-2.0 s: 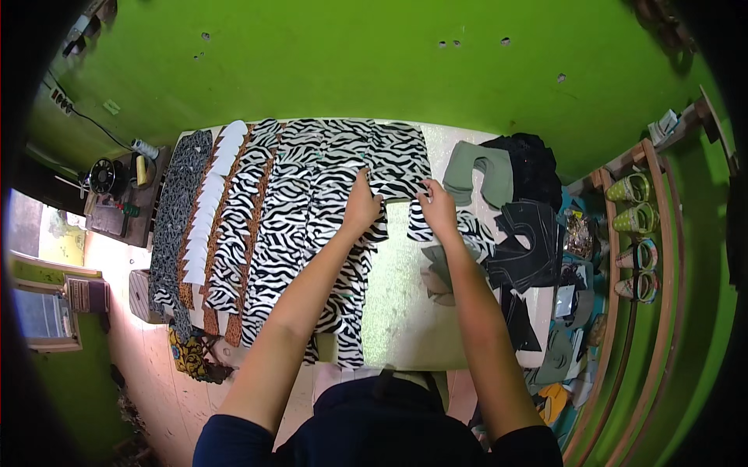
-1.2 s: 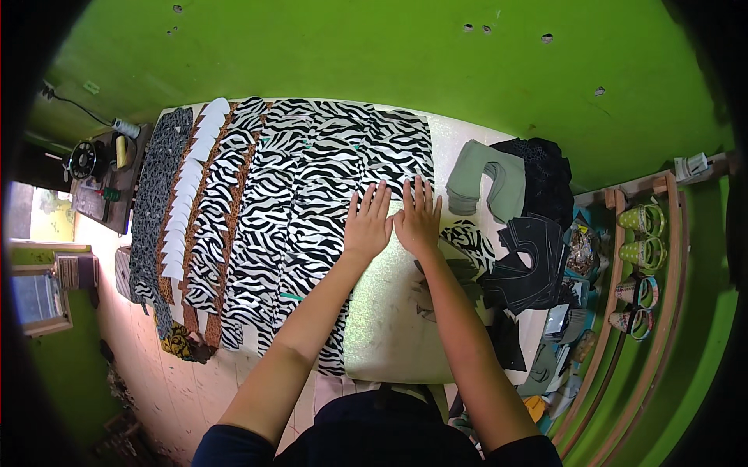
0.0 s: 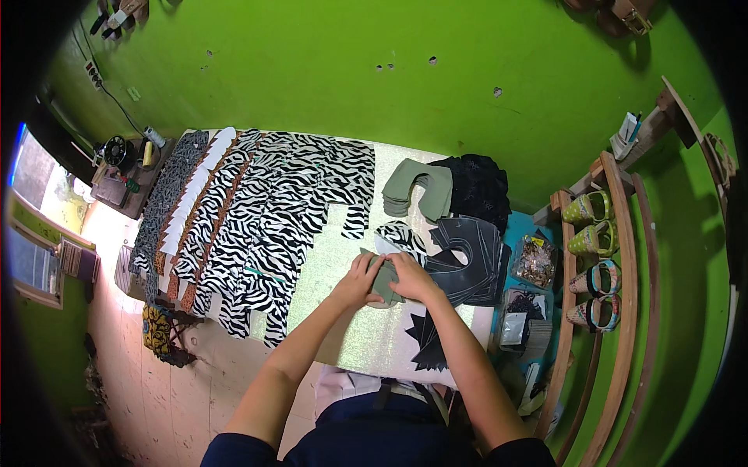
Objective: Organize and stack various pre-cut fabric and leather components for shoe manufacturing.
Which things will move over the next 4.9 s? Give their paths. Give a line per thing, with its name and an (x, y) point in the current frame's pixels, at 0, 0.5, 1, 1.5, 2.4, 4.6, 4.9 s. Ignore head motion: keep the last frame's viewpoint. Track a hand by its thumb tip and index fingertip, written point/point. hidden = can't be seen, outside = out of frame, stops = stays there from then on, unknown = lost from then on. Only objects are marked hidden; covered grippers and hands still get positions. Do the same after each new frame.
pile of small green leaf-shaped pieces: (382, 281) (402, 282) (392, 279) stops
stack of green U-shaped pieces: (421, 176) (421, 176) (422, 178) (419, 182) (411, 194) (404, 191) (404, 191)
left hand: (380, 301)/(382, 256) (389, 301)/(399, 257) (403, 189)/(391, 171) (412, 191)/(393, 183) (391, 201)/(392, 185) (374, 327)/(373, 319) (372, 322)/(368, 315)
right hand: (391, 284)/(389, 257) (411, 259)/(410, 252) (426, 196)/(454, 178) (427, 193)/(438, 187) (426, 201)/(435, 189) (407, 325)/(412, 322) (411, 329)/(413, 308)

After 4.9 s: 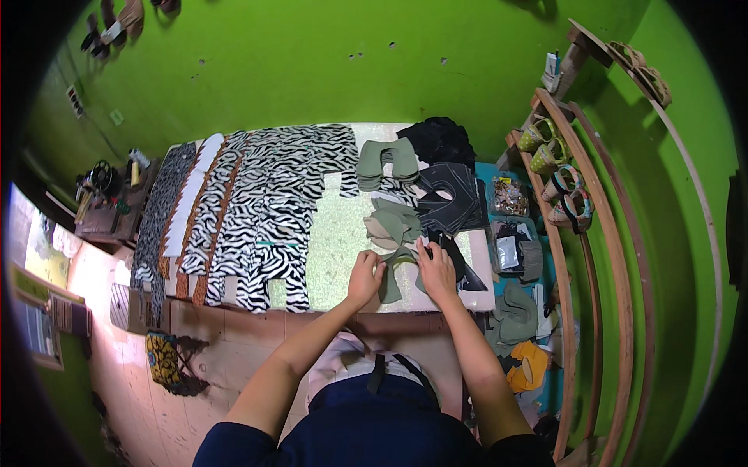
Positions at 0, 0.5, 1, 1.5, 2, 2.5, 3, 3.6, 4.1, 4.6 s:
green U-shaped piece: (402, 256) (377, 249) (345, 239) (356, 241) (359, 249) (342, 247) (345, 245) (348, 247) (335, 200) (334, 187)
small green leaf-shaped piece: hidden hidden hidden (392, 232) (360, 234) (340, 240) (343, 238) (345, 240) (332, 191) (332, 179)
left hand: (385, 265)/(380, 260) (354, 254)/(349, 252) (323, 239)/(319, 235) (347, 241)/(345, 229) (351, 238)/(351, 223) (328, 246)/(325, 242) (332, 246)/(329, 240) (333, 248)/(330, 242) (317, 200)/(312, 199) (328, 205)/(323, 187)
right hand: (421, 264)/(419, 241) (402, 250)/(402, 243) (375, 234)/(386, 226) (396, 235)/(402, 232) (365, 242)/(370, 238) (352, 248)/(359, 243) (356, 246)/(362, 239) (363, 251)/(368, 239) (352, 201)/(361, 194) (341, 201)/(345, 188)

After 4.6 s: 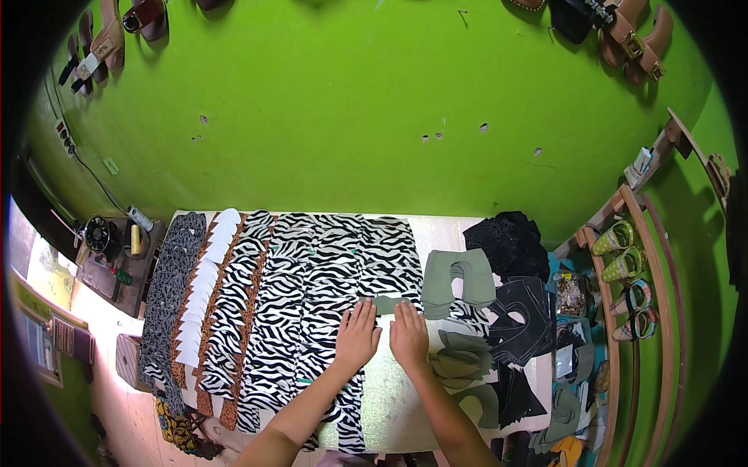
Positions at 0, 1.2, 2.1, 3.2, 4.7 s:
green U-shaped piece: (387, 308) (380, 339) (388, 341) stops
green U-shaped piece: (475, 391) (475, 391) (475, 391) (454, 396) (417, 388)
small green leaf-shaped piece: (386, 302) (379, 336) (387, 336) stops
left hand: (379, 329)/(373, 307) (365, 341)/(359, 334) (368, 341)/(361, 333) (445, 399)/(442, 387) (393, 391)/(383, 387)
right hand: (394, 323)/(399, 307) (405, 336)/(401, 330) (415, 339)/(416, 331) (465, 384)/(464, 372) (452, 371)/(457, 362)

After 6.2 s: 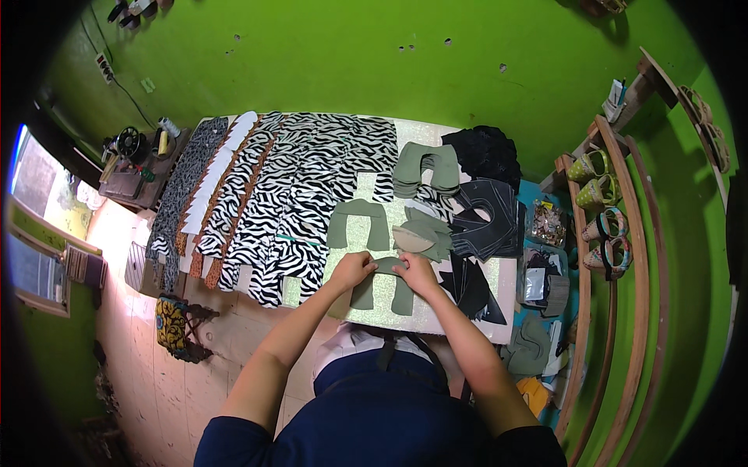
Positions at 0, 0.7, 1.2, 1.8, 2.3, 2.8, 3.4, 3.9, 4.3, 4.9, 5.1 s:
green U-shaped piece: (385, 269) (384, 271) (385, 273) (359, 232) stops
green U-shaped piece: hidden hidden hidden hidden hidden (429, 150) (427, 152) (428, 159) (413, 187) (400, 273) (407, 275)
small green leaf-shaped piece: (387, 264) (384, 266) (384, 268) (355, 223) (356, 220) hidden hidden hidden hidden (356, 221) (356, 221)
left hand: (376, 266)/(369, 263) (371, 269)/(366, 266) (370, 271)/(368, 260) (339, 230)/(334, 223) (338, 231)/(335, 220) (388, 193)/(382, 187) (404, 170)/(394, 166) (401, 163)/(399, 157) (382, 181)/(380, 180) (378, 273)/(374, 268) (383, 274)/(380, 273)
right hand: (393, 268)/(401, 259) (394, 274)/(402, 261) (402, 277)/(407, 268) (376, 234)/(382, 226) (380, 237)/(386, 230) (453, 191)/(461, 189) (447, 169)/(451, 169) (449, 160)/(447, 154) (439, 197)/(443, 191) (425, 288)/(428, 282) (431, 291)/(438, 283)

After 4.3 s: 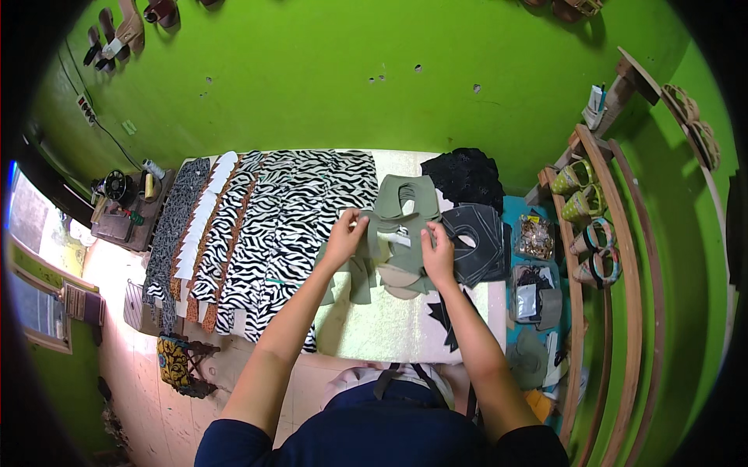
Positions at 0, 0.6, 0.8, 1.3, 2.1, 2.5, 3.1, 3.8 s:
green U-shaped piece: (396, 223) (391, 306) (398, 308) (397, 312) stops
small green leaf-shaped piece: hidden hidden hidden (400, 275) (393, 274) (392, 280) (396, 306) (396, 310)
left hand: (365, 219)/(363, 217) (370, 307)/(366, 302) (375, 308)/(372, 306) (391, 282)/(384, 283) (393, 273)/(393, 282) (390, 283)/(389, 286) (379, 310)/(377, 304) (376, 317)/(377, 301)
right hand: (423, 230)/(427, 224) (417, 319)/(420, 312) (423, 321)/(429, 312) (412, 282)/(417, 268) (397, 289)/(400, 282) (398, 288)/(398, 286) (405, 309)/(412, 302) (407, 313)/(417, 299)

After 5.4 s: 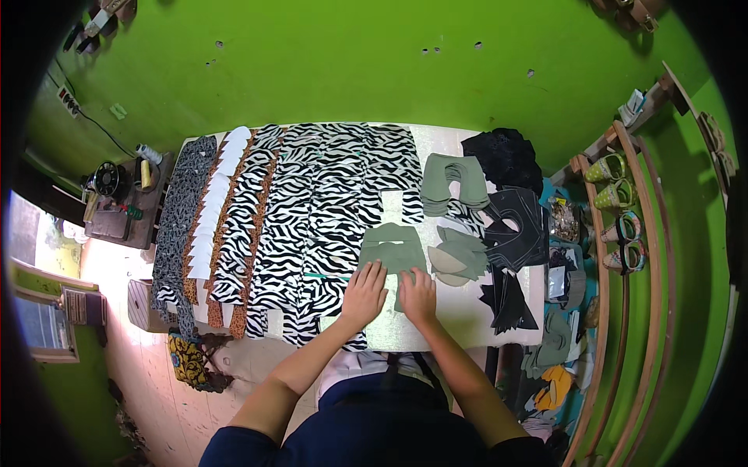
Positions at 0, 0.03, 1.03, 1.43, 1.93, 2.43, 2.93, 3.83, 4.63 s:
green U-shaped piece: (453, 161) (453, 161) (454, 160) (457, 175) (447, 211) (444, 275) (445, 290) (444, 291) (439, 297)
small green leaf-shaped piece: hidden hidden hidden hidden hidden hidden hidden (442, 271) (437, 290)
left hand: (385, 288)/(382, 268) (387, 290)/(384, 271) (428, 196)/(418, 190) (434, 200)/(420, 182) (427, 239)/(410, 223) (431, 296)/(415, 276) (420, 301)/(419, 282) (436, 275)/(428, 263) (424, 294)/(417, 287)
right hand: (405, 282)/(408, 270) (403, 283)/(406, 272) (476, 185)/(480, 182) (486, 194)/(487, 189) (482, 228)/(482, 219) (465, 301)/(459, 292) (476, 310)/(475, 301) (461, 269)/(457, 264) (452, 293)/(455, 286)

